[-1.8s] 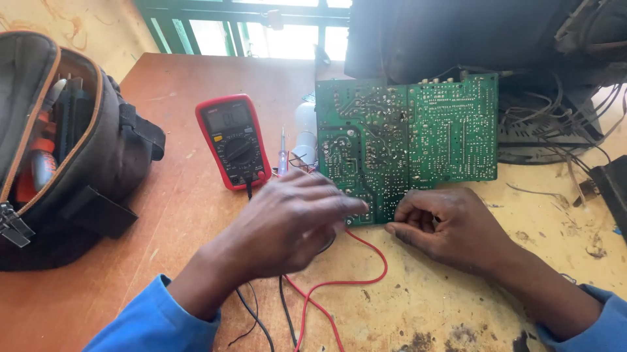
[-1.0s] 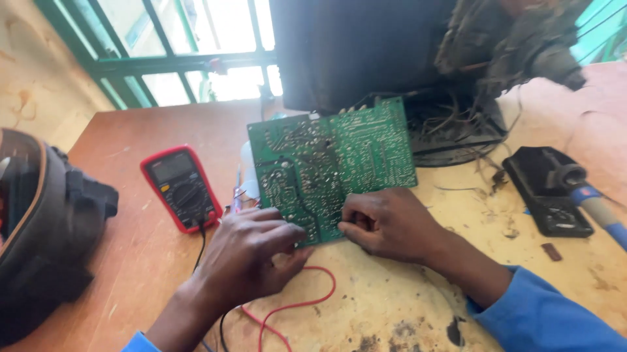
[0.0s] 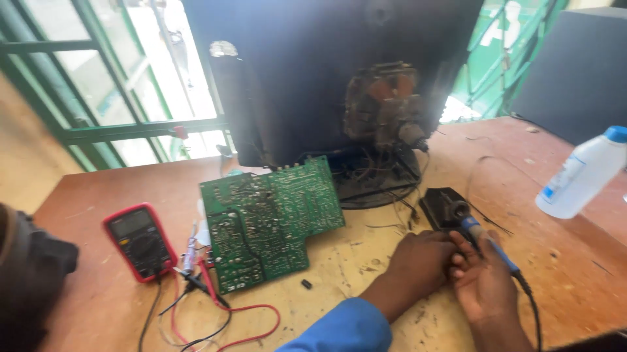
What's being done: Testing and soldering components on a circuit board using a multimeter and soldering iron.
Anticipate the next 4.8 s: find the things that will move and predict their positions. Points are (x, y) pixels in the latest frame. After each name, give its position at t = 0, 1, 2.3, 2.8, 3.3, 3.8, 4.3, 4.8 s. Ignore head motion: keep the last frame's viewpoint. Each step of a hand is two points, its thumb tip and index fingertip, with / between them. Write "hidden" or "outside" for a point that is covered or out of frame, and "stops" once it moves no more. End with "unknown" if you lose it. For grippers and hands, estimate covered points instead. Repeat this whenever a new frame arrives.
green circuit board: (268, 220) (268, 220) (268, 220) (268, 220) (268, 220) (268, 220) (282, 215) (288, 215)
blue soldering iron: (480, 235) (473, 238) (486, 234) (505, 232) (489, 206) (320, 224) (310, 239) (297, 235)
left hand: (455, 267)/(454, 263) (454, 254)/(454, 247) (452, 251)/(452, 250) (454, 252)/(448, 254) (410, 270)/(413, 259) (232, 262)/(232, 265) (216, 272)/(224, 262) (220, 268)/(227, 259)
right hand: (480, 236)/(490, 232) (464, 237)/(466, 224) (477, 238)/(482, 217) (510, 235)/(516, 241) (482, 216)/(486, 207) (319, 229)/(322, 218) (309, 240)/(309, 232) (299, 242)/(290, 228)

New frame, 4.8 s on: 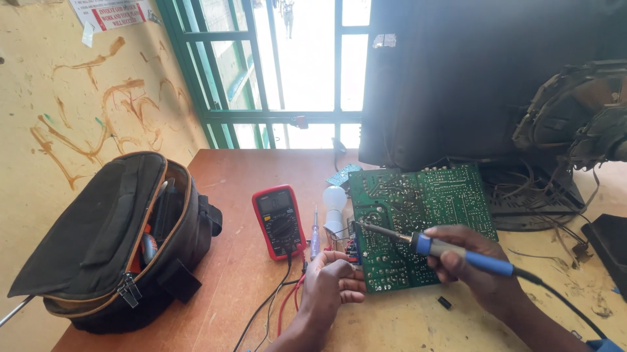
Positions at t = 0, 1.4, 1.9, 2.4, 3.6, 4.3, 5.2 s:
green circuit board: (418, 224) (423, 211) (418, 214) (414, 215) (411, 220) (413, 219) (422, 231)
blue soldering iron: (439, 249) (434, 238) (416, 247) (440, 241) (453, 176) (452, 231) (457, 232)
left hand: (347, 267)/(349, 259) (368, 251)/(389, 254) (366, 258)/(384, 251) (347, 256)/(370, 253) (333, 241)/(370, 239) (338, 240)/(366, 235) (351, 242)/(366, 229)
right hand: (444, 258)/(425, 239) (403, 272)/(419, 250) (393, 287)/(400, 266) (453, 247)/(431, 226) (462, 183)/(447, 173) (464, 218)/(449, 227) (465, 218)/(454, 227)

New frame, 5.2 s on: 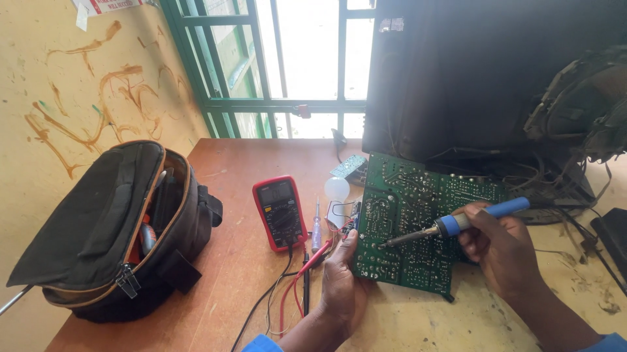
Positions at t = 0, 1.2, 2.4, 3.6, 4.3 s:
right hand: (471, 208)/(459, 218) (459, 224)/(456, 223) (463, 220)/(457, 222) (462, 223)/(454, 224) (461, 225)/(453, 224)

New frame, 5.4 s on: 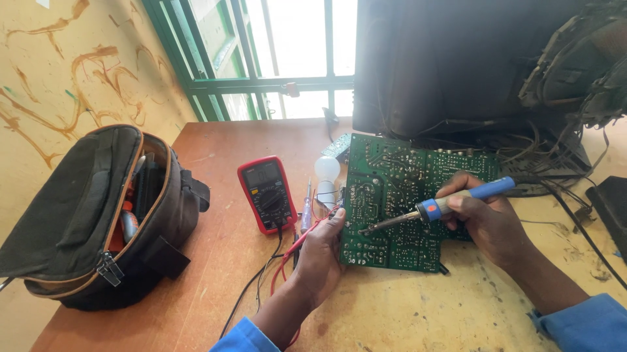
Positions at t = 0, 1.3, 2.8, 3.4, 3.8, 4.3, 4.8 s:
blue soldering iron: (443, 207) (445, 203) (450, 200) (455, 200) (451, 198) (454, 201) (461, 208)
left hand: (344, 210)/(361, 205) (342, 212)/(347, 200) (351, 236)/(353, 208) (344, 235)/(359, 217) (337, 229)/(348, 205) (336, 234)/(351, 219) (343, 242)/(348, 228)
right hand: (450, 201)/(444, 201) (450, 198)/(445, 199) (455, 191)/(449, 193) (460, 190)/(454, 194) (457, 190)/(451, 193) (460, 193)/(455, 195) (467, 199)/(462, 199)

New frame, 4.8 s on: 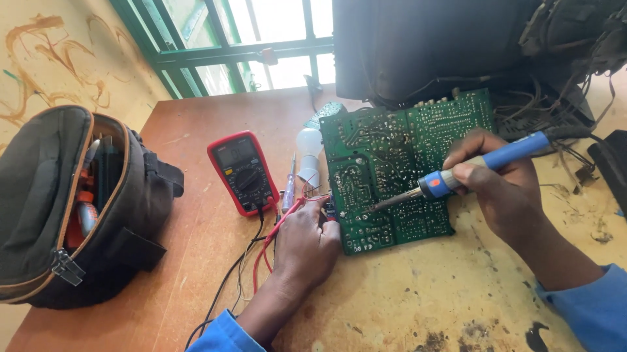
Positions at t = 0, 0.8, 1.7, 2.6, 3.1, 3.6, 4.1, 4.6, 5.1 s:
left hand: (328, 223)/(334, 207) (313, 214)/(316, 225) (319, 211)/(332, 208) stops

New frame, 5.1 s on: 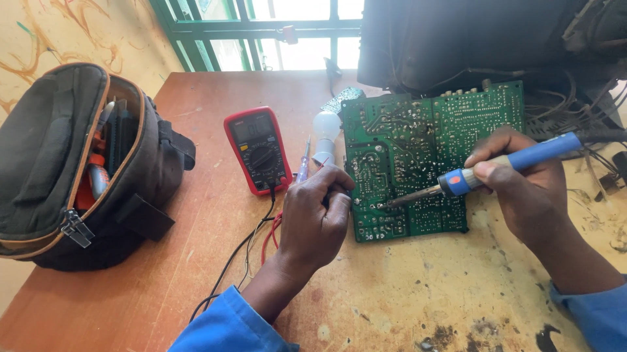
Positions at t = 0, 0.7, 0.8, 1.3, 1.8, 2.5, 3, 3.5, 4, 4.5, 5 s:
blue soldering iron: (473, 178) (474, 178) (474, 177) (473, 179) (476, 182) (480, 180) (502, 170) (522, 152) (513, 148) (504, 157) (496, 165)
large dark cylindrical capacitor: hidden hidden hidden hidden hidden hidden (363, 201) (359, 181) (365, 192) (375, 202) (375, 211)
left hand: (340, 194)/(352, 195) (340, 194)/(352, 195) (340, 194)/(352, 195) (340, 195)/(352, 195) (340, 195)/(351, 193) (339, 195)/(350, 193) (360, 187)/(373, 184) (347, 173)/(365, 166) (354, 172)/(363, 181) (367, 183)/(378, 184) (373, 187)/(375, 195)
right hand: (482, 167)/(477, 165) (482, 167)/(478, 166) (483, 168)/(479, 165) (480, 169)/(476, 168) (475, 177)/(476, 173) (484, 172)/(483, 168) (510, 161)/(503, 157) (539, 139)/(523, 142) (535, 132)/(505, 141) (522, 140)/(494, 150) (508, 150)/(490, 156)

